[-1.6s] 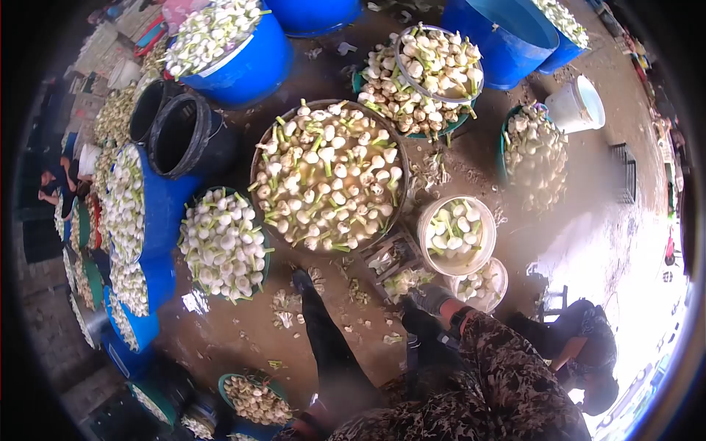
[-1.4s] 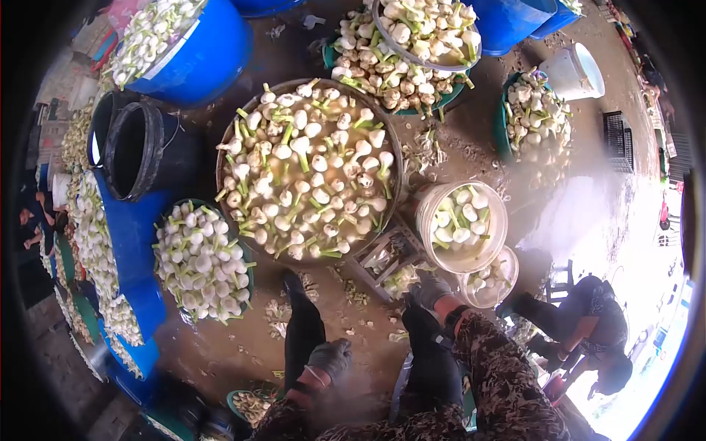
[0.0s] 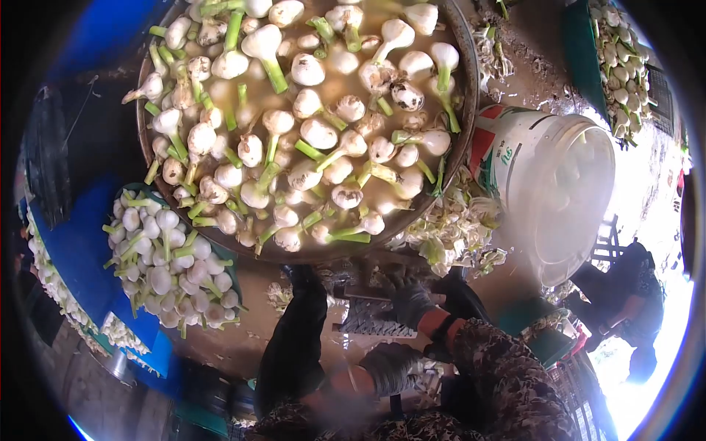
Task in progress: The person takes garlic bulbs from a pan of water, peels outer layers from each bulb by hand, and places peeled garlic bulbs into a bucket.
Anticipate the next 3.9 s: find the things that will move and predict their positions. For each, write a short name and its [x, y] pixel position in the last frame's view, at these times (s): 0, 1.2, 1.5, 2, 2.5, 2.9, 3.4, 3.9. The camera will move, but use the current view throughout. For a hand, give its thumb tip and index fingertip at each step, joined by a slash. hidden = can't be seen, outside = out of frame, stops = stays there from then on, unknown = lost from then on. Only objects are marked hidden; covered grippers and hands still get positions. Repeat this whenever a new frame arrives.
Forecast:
white garlic bulb with green stem: hidden hidden [381, 227] [422, 286] [425, 278] [406, 249] [418, 264] [434, 261]
left hand: [418, 377]/[419, 358] [362, 304]/[358, 282] [366, 324]/[391, 297] [441, 375]/[436, 360] [438, 375]/[449, 343] [413, 318]/[430, 278] [451, 332]/[451, 284] [466, 334]/[469, 294]
right hand: [386, 299]/[384, 272] [397, 195]/[394, 178] [439, 281]/[441, 264] [461, 396]/[469, 391] [490, 300]/[490, 290] [513, 349]/[518, 344] [465, 338]/[474, 325] [482, 315]/[487, 310]

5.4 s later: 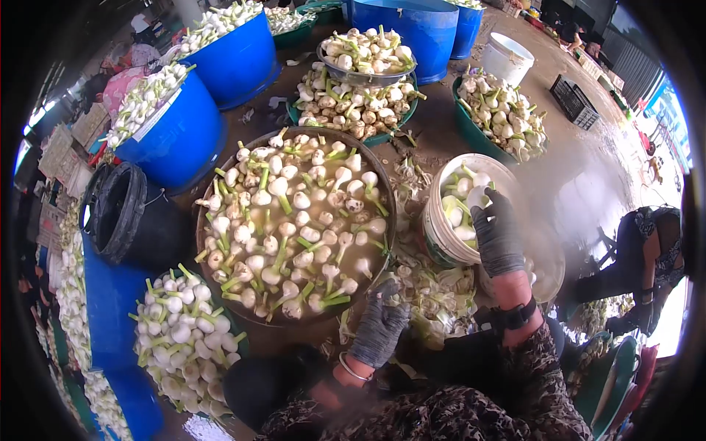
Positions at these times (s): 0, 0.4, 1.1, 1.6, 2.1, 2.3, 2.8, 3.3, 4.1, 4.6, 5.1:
white garlic bulb with green stem: [479, 200] [447, 194] stops
white garlic bulb with green stem: hidden [357, 210] [388, 280] [394, 292] [400, 301] [400, 309] [403, 307] [399, 307] [410, 298] [409, 302] [493, 227]
left hand: [403, 307]/[396, 288] [370, 298]/[368, 284] [390, 283]/[385, 269] [409, 302]/[400, 284] [413, 312]/[409, 280] [422, 324]/[412, 284] [420, 323]/[414, 288] [407, 297]/[410, 284] [414, 313]/[413, 264] [424, 315]/[423, 278] [373, 287]/[379, 275]
right hand: [468, 212]/[474, 203] [361, 227]/[357, 222] [419, 264]/[419, 262] [423, 288]/[429, 287] [437, 296]/[439, 285] [426, 308]/[430, 298] [426, 309]/[431, 300] [422, 323]/[414, 313] [438, 312]/[437, 300] [434, 300]/[425, 308] [411, 222]/[410, 224]

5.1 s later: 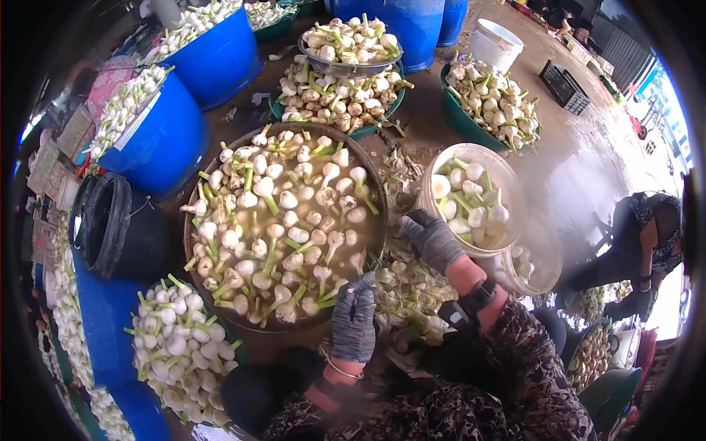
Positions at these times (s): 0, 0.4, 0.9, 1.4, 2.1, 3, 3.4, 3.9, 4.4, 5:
garlic bulb with dark-spotted base: hidden [346, 202] [382, 273] [406, 294] [404, 294] [408, 294] [409, 312] [410, 322] [410, 328] [401, 337]
left hand: [367, 292]/[373, 279] [353, 289]/[359, 276] [377, 281]/[376, 266] [405, 301]/[396, 283] [404, 304]/[392, 282] [404, 305]/[396, 282] [405, 316]/[406, 288] [418, 337]/[407, 285] [411, 336]/[410, 292] [409, 348]/[413, 319]
right hand: [404, 219]/[403, 221] [340, 217]/[360, 207] [382, 293]/[387, 254] [425, 284]/[428, 282] [428, 277]/[432, 276] [423, 291]/[428, 287] [439, 292]/[441, 281] [420, 306]/[416, 300] [421, 308]/[419, 308] [417, 302]/[416, 299]

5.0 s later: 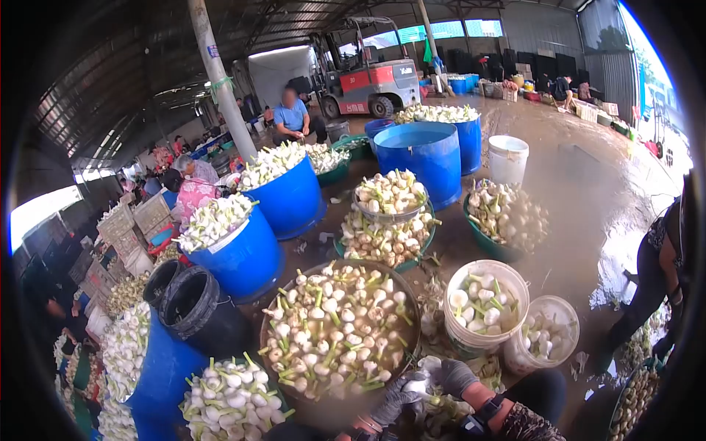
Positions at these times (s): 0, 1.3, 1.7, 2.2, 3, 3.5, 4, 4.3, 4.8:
garlic bulb with dark-spotted base: [415, 389] [391, 350] [432, 333] [394, 357] hidden hidden hidden hidden hidden
white garlic bulb with green stem: hidden [391, 333] [391, 333] [391, 333] [398, 349] [403, 361] [406, 366] [401, 369] [407, 378]
left hand: [417, 392]/[423, 377] [380, 357]/[378, 352] [364, 356]/[367, 355] [382, 358]/[379, 354] [378, 355]/[386, 356] [389, 353]/[397, 348] [408, 363]/[403, 352] [395, 365]/[404, 356] [413, 371]/[417, 362]
right hand: [433, 374]/[435, 374] [396, 359]/[402, 354] [436, 342]/[433, 348] [400, 368]/[406, 362] [397, 317]/[403, 313] [412, 354]/[410, 344] [420, 357]/[425, 354] [437, 345]/[438, 341] [418, 364]/[421, 359]

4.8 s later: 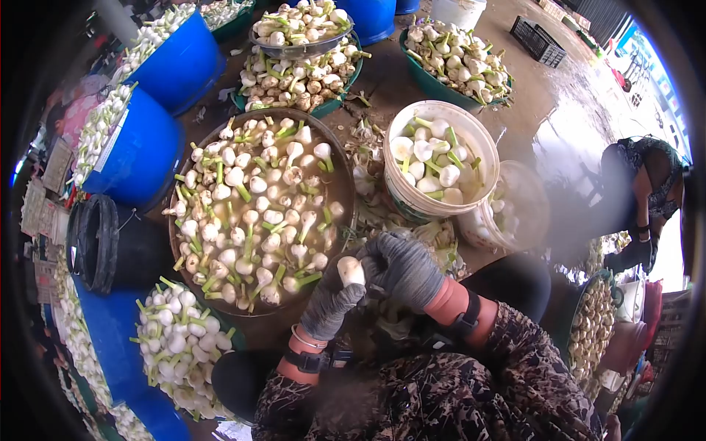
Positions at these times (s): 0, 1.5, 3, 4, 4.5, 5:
white garlic bulb with green stem: [351, 272] [363, 253] hidden hidden hidden hidden
white garlic bulb with green stem: hidden hidden [335, 252] [339, 260] [358, 266] [360, 270]
left hand: [362, 282]/[363, 256] [372, 271]/[353, 243] [344, 254]/[334, 241] [331, 268]/[338, 242] [369, 278]/[360, 245] [366, 274]/[359, 243]
right hand: [366, 263]/[369, 253] [372, 234]/[373, 224] [355, 250]/[360, 243] [384, 226]/[386, 215] [373, 259]/[377, 250] [376, 271]/[373, 267]

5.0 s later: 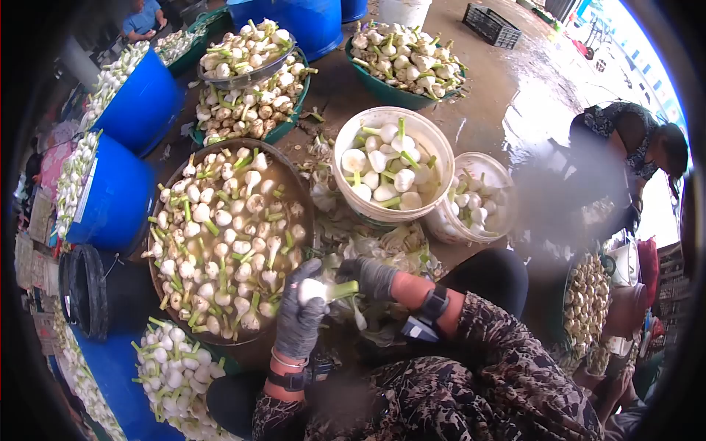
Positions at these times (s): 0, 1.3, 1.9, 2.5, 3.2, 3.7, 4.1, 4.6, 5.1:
white garlic bulb with green stem: [313, 292] [337, 279] [339, 279] [334, 284] [332, 283] [340, 282] [336, 282] [341, 292] [333, 286]
left hand: [318, 295]/[310, 266] [312, 280]/[307, 277] [321, 279]/[314, 269] [339, 293]/[329, 270] [340, 295]/[330, 268] [337, 294]/[331, 268] [339, 293]/[330, 268] [350, 303]/[341, 278] [317, 286]/[324, 274]
right hand: [339, 288]/[337, 284] [352, 284]/[359, 269] [350, 291]/[364, 279] [352, 284]/[352, 275] [352, 291]/[360, 286] [350, 289]/[350, 285] [348, 302]/[354, 286] [357, 276]/[361, 267] [345, 293]/[341, 288]

